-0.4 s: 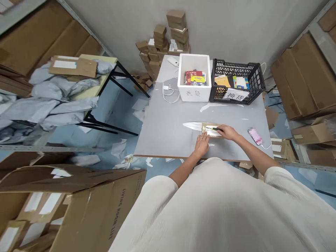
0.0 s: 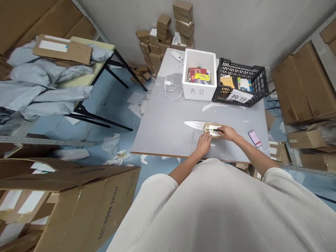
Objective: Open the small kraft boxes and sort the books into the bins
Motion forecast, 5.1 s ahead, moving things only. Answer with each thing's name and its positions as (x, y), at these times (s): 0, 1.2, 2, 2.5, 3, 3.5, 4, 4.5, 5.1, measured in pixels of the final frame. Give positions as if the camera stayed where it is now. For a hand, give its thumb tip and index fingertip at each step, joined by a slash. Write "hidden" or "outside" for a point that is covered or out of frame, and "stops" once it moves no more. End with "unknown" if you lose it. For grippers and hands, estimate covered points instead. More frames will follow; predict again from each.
black and yellow utility knife: (218, 130) (239, 133) (242, 135) (238, 135) (234, 137) (237, 139) (235, 141) (232, 140) (242, 137)
left hand: (208, 144)/(213, 134) (208, 144)/(212, 135) (221, 137)/(221, 132) (219, 139)/(221, 135) (217, 140)/(219, 135) (218, 140)/(221, 133) (217, 133)/(222, 128) stops
right hand: (218, 132)/(217, 131) (239, 134)/(237, 135) (241, 137)/(239, 138) (237, 137)/(235, 137) (232, 139)/(232, 142) (235, 140)/(236, 144) (234, 143)/(231, 139) (232, 143)/(230, 138) (241, 140)/(242, 135)

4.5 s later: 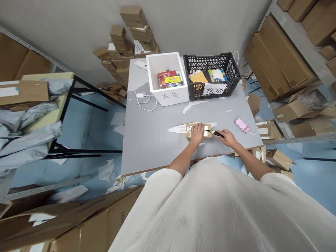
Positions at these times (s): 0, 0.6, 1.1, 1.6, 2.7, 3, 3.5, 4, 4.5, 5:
black and yellow utility knife: (217, 134) (226, 128) (205, 125) (207, 129) (211, 131) (216, 129) (217, 130) (215, 130) (218, 136) (218, 129)
left hand: (203, 131)/(206, 124) (203, 132)/(206, 125) (195, 138)/(196, 134) (196, 135)/(197, 131) (203, 138)/(206, 130) (202, 138)/(205, 133) (202, 138)/(205, 132) (203, 139)/(206, 132) (202, 139)/(205, 132) (200, 131)/(203, 124)
right hand: (219, 136)/(216, 132) (227, 131)/(227, 125) (206, 128)/(204, 124) (208, 132)/(207, 129) (209, 132)/(210, 133) (217, 130)/(217, 133) (218, 131)/(217, 131) (217, 132)/(216, 133) (219, 139)/(221, 139) (220, 132)/(219, 132)

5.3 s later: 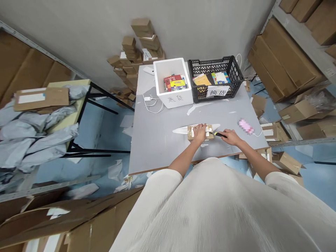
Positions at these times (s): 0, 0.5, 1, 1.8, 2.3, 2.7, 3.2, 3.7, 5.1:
black and yellow utility knife: (220, 134) (219, 135) (227, 129) (216, 127) (218, 130) (219, 128) (219, 125) (205, 131) (229, 127)
left hand: (204, 133)/(206, 125) (203, 132)/(207, 125) (204, 130)/(206, 126) (196, 136)/(192, 130) (198, 139)/(191, 130) (193, 138)/(190, 132) (194, 140)/(195, 132) (195, 144)/(198, 135) (196, 141)/(197, 132)
right hand: (222, 137)/(217, 133) (221, 138)/(217, 133) (228, 132)/(227, 127) (214, 130)/(214, 127) (216, 133)/(217, 131) (218, 131)/(219, 130) (217, 126)/(216, 123) (206, 131)/(204, 131) (230, 128)/(230, 128)

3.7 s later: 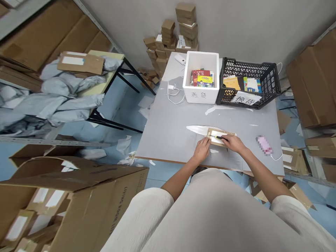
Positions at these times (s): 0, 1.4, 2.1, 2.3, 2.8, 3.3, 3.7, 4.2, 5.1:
black and yellow utility knife: (222, 138) (248, 142) (245, 145) (244, 142) (237, 138) (240, 144) (240, 146) (238, 145) (240, 147)
left hand: (207, 148)/(213, 140) (209, 146)/(212, 136) (220, 144)/(223, 138) (220, 144)/(223, 139) (219, 145)/(223, 139) (219, 145)/(222, 139) (219, 146)/(223, 140) (220, 146)/(223, 141) (220, 139)/(227, 133)
right hand: (222, 139)/(220, 138) (250, 144)/(249, 144) (248, 147)/(245, 146) (247, 145)/(244, 144) (242, 138)/(238, 138) (243, 146)/(238, 146) (242, 148)/(238, 148) (242, 147)/(238, 145) (241, 151)/(239, 145)

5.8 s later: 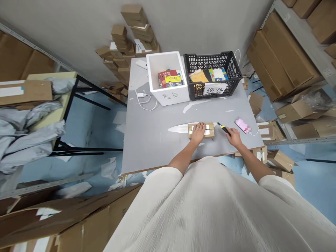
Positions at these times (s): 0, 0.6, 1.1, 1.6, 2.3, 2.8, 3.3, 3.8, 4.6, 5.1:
small kraft box with white label: (201, 130) (201, 131) (201, 132) (198, 129) (192, 132) stops
black and yellow utility knife: (225, 129) (208, 124) (208, 130) (215, 126) (213, 128) (212, 127) (212, 129) stops
left hand: (202, 133)/(207, 123) (198, 138)/(199, 133) (196, 132)/(196, 129) (206, 138)/(203, 124) (198, 136)/(200, 127) (194, 138)/(200, 130) (194, 138)/(200, 131) (194, 138)/(200, 131) (194, 132)/(198, 124) (193, 132)/(197, 123)
right hand: (225, 133)/(224, 127) (209, 127)/(207, 123) (209, 133)/(208, 130) (213, 129)/(215, 128) (213, 130)/(214, 129) (214, 127)/(211, 127) (213, 130)/(210, 130) (211, 133)/(210, 135) (213, 135)/(210, 131) (213, 134)/(210, 129)

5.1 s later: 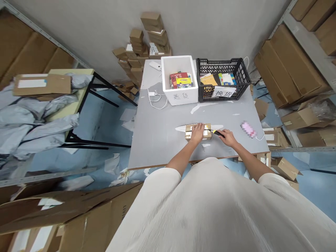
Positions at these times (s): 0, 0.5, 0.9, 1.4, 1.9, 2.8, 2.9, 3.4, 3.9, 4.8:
black and yellow utility knife: (218, 133) (226, 130) (220, 130) (232, 131) (231, 128) (230, 133) stops
left hand: (201, 133)/(205, 124) (201, 134)/(205, 124) (201, 130)/(204, 126) (200, 138)/(199, 132) (192, 138)/(190, 131) (192, 138)/(191, 129) (192, 139)/(192, 130) (192, 147)/(197, 139) (190, 145)/(188, 135) (194, 142)/(193, 127)
right hand: (220, 136)/(217, 131) (226, 134)/(225, 130) (220, 133)/(218, 129) (230, 135)/(233, 133) (224, 132)/(223, 129) (209, 128)/(207, 121) (209, 127)/(207, 122) (207, 132)/(206, 124) (205, 133)/(206, 124) (217, 132)/(215, 126)

